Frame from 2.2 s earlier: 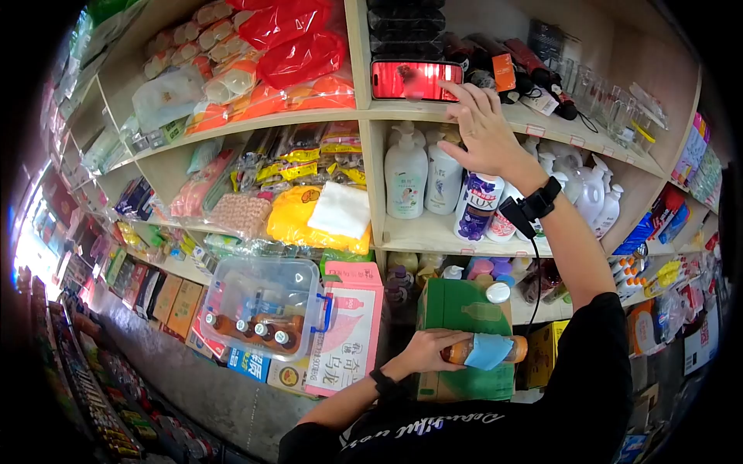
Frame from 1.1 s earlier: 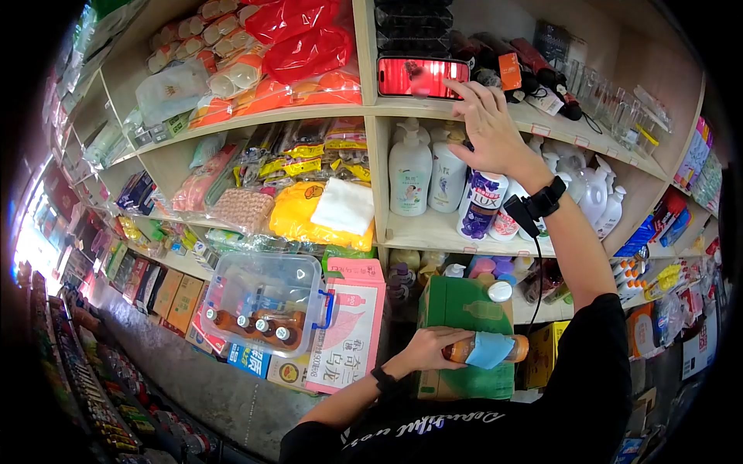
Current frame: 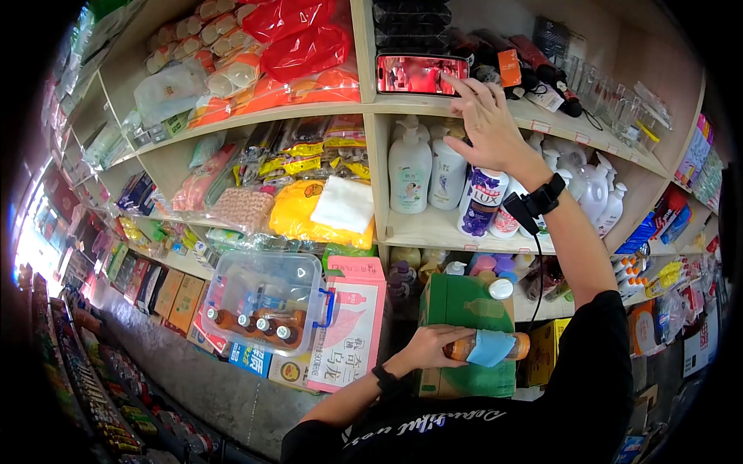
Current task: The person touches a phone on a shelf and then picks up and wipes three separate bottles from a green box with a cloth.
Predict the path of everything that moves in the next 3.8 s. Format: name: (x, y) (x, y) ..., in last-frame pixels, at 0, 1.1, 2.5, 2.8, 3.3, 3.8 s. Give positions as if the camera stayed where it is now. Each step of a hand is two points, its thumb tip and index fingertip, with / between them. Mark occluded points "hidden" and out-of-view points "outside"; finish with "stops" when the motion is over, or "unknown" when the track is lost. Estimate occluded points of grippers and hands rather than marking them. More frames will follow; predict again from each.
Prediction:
light blue cloth: (491, 348) (491, 348) (491, 349) (491, 349) (480, 366) (476, 368)
left hand: (465, 358)/(473, 327) (464, 359)/(473, 328) (464, 359)/(474, 328) (464, 361)/(475, 326) (375, 395)/(375, 383) (433, 362)/(427, 360)
right hand: (450, 135)/(456, 106) (453, 138)/(457, 106) outside/(631, 439) (514, 337)/(523, 332) (473, 343)/(483, 329) (481, 338)/(487, 341)

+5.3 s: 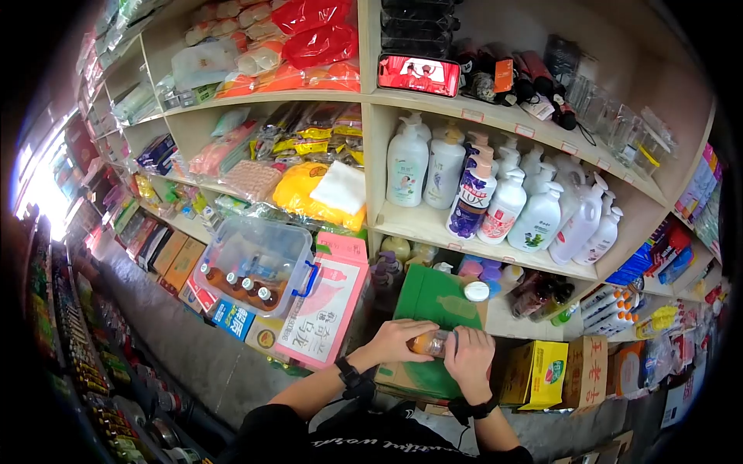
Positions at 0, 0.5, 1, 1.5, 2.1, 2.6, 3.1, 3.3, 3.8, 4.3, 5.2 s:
right hand: (452, 333)/(458, 328) (466, 321)/(467, 333) (475, 329)/(475, 337) stops

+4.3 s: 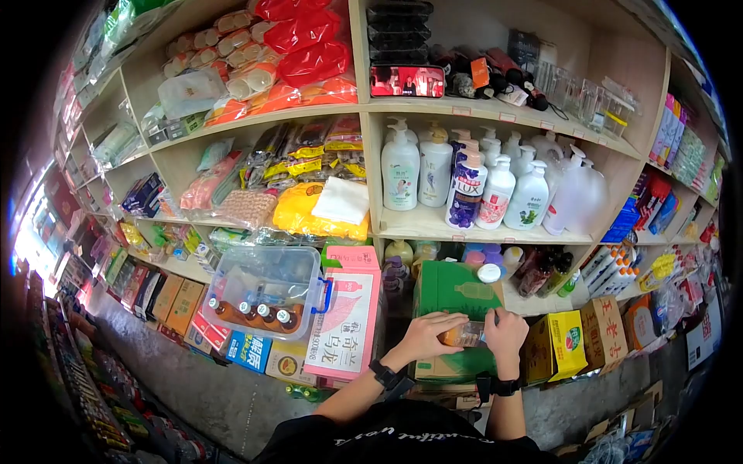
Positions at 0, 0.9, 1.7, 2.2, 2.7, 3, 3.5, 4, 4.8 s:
light blue cloth: (484, 334) (485, 334) (495, 321) stops

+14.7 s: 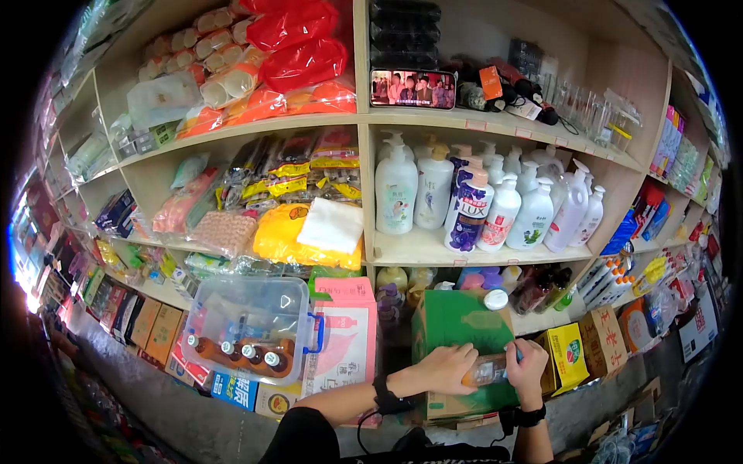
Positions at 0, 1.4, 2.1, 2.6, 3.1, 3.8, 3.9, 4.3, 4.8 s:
light blue cloth: (518, 355) (516, 356) (494, 373) stops
left hand: (473, 386)/(470, 355) (473, 386)/(477, 345) (466, 386)/(496, 346) stops
right hand: (512, 341)/(512, 345) (509, 343)/(511, 345) (544, 247)/(546, 221) (462, 143)/(467, 121) (443, 137)/(450, 113) (440, 133)/(448, 107) stops

